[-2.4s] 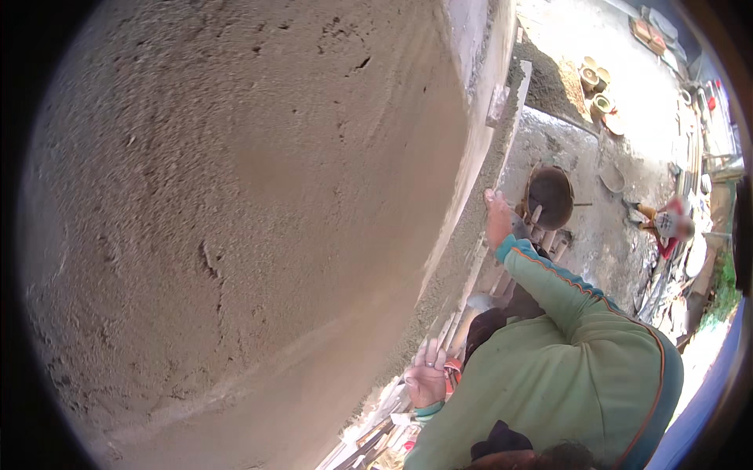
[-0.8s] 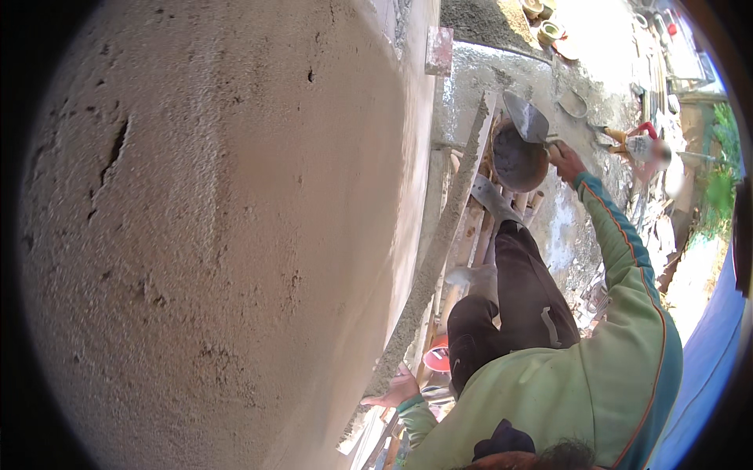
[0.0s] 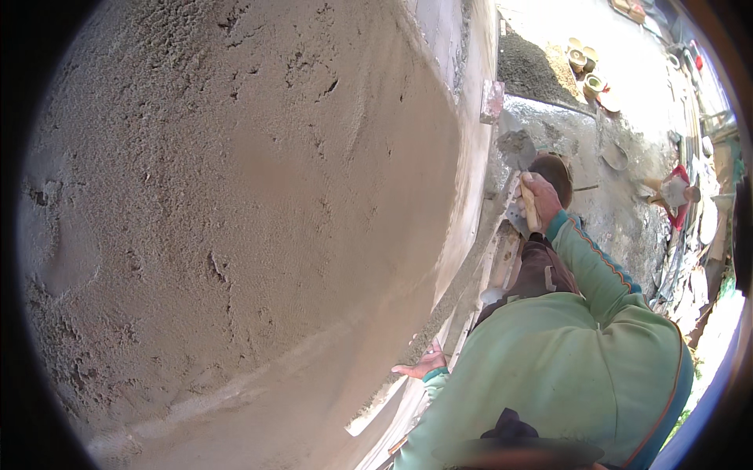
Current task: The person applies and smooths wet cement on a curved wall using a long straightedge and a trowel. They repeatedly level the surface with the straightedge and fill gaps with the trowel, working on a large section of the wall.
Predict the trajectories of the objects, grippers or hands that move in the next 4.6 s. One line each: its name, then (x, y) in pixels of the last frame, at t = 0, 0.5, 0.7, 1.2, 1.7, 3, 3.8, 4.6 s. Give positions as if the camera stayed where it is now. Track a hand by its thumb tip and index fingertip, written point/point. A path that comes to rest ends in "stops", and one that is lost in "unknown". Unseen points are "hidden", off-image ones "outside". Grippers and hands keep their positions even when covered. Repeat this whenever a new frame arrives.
long straightedge: (461, 286) (468, 287) (465, 286) (455, 301) (456, 296) (464, 304) (466, 312) (448, 321)
wooden-handled trowel: (519, 168) (457, 94) (449, 126) (503, 188) (479, 237) (344, 151) (277, 310) (499, 224)
left hand: (392, 369)/(411, 354) (405, 388)/(420, 380) (409, 391)/(428, 382) (410, 395)/(433, 378) (402, 370)/(429, 351) (430, 396)/(448, 381) (432, 386)/(442, 366) (411, 388)/(425, 361)
right hand: (526, 178)/(523, 182) (438, 119)/(445, 119) (451, 134)/(452, 141) (524, 204)/(519, 199) (499, 233)/(501, 243) (369, 149)/(361, 171) (323, 309)/(330, 298) (529, 225)/(517, 222)

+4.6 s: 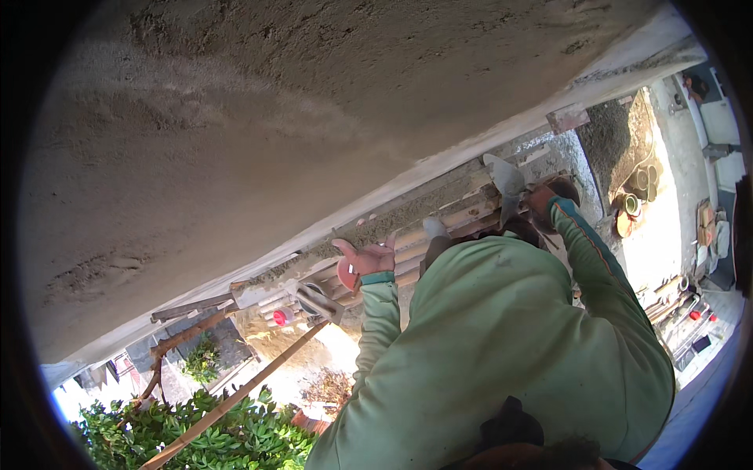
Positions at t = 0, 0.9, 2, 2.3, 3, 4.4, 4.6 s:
long straightedge: (414, 211) hidden (427, 197) (398, 197) (390, 201) (342, 209) (356, 210)
wooden-handled trowel: (514, 186) (645, 96) (504, 148) (482, 193) (434, 196) hidden (485, 61)
left hand: (333, 244)/(359, 229) (350, 197)/(364, 195) (355, 213)/(370, 205) (369, 196)/(379, 187) (429, 201)/(425, 192) (397, 164)/(388, 159) (396, 167)/(388, 163)
right hand: (530, 211)/(524, 199) (649, 125)/(635, 105) (514, 176)/(514, 172) (495, 205)/(495, 204) (459, 208)/(465, 214) unknown

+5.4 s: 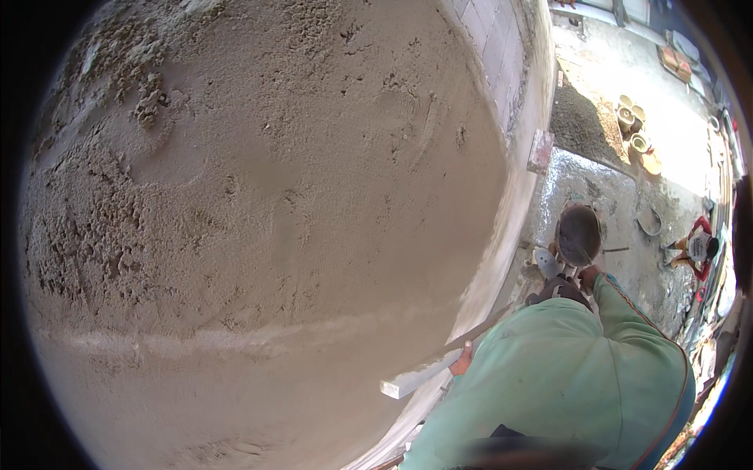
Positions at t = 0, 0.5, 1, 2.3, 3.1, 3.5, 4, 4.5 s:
long straightedge: (476, 334) (465, 348) (462, 344) (295, 210) (311, 167) (153, 130) hidden (278, 96)
wooden-handled trowel: (579, 263) (582, 252) (570, 251) hidden hidden hidden hidden hidden
left hand: (465, 343)/(460, 340) (464, 356)/(459, 358) (443, 357)/(435, 359) (295, 381)/(258, 402) (286, 387)/(271, 389) (166, 365)/(143, 373) unknown
right hand: (581, 287)/(579, 280) (579, 266)/(578, 265) (561, 285)/(562, 283) (348, 66)/(355, 62) (328, 81)/(365, 55) outside unknown

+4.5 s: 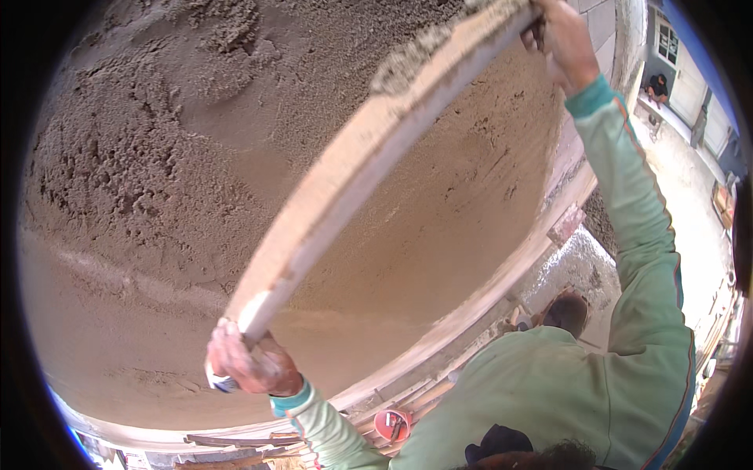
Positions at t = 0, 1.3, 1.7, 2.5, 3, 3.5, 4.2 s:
long straightedge: (386, 127) (458, 220) (452, 178) hidden hidden hidden hidden
left hand: (252, 321)/(226, 326) (331, 329)/(322, 335) (318, 313)/(312, 322) unknown
right hand: outside/(526, 10) (506, 173)/(507, 176) (517, 97)/(520, 105) unknown

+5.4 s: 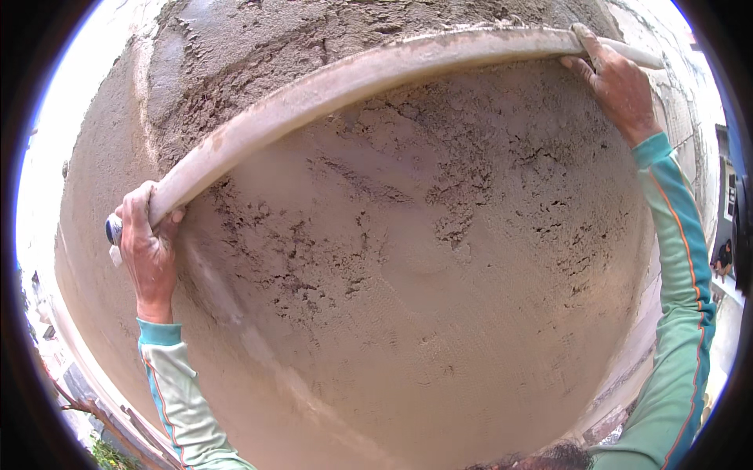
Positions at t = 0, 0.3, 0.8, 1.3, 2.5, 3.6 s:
long straightedge: (382, 68) (441, 278) outside (427, 134) (495, 166) outside
left hand: (177, 206)/(154, 186) (244, 334)/(233, 319) (149, 67)/(153, 40) (211, 230)/(180, 206) (256, 283)/(224, 266) (274, 465)/(262, 446)
right hand: (574, 64)/(579, 28) (619, 222)/(620, 186) unknown

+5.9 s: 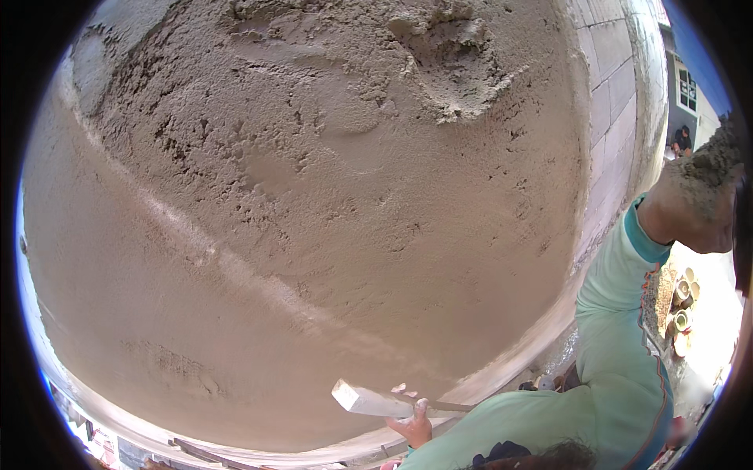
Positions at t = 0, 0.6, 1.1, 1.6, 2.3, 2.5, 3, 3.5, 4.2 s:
long straightedge: (441, 407) (436, 423) (424, 427) (429, 426) (439, 418) (438, 413) (430, 420) stops
left hand: (423, 399)/(391, 391) (422, 396)/(393, 390) (395, 414)/(370, 415) (416, 408)/(387, 404) (425, 399)/(398, 394) (423, 400)/(398, 394) (410, 405)/(387, 402) (414, 408)/(388, 407) (412, 409)/(386, 409)

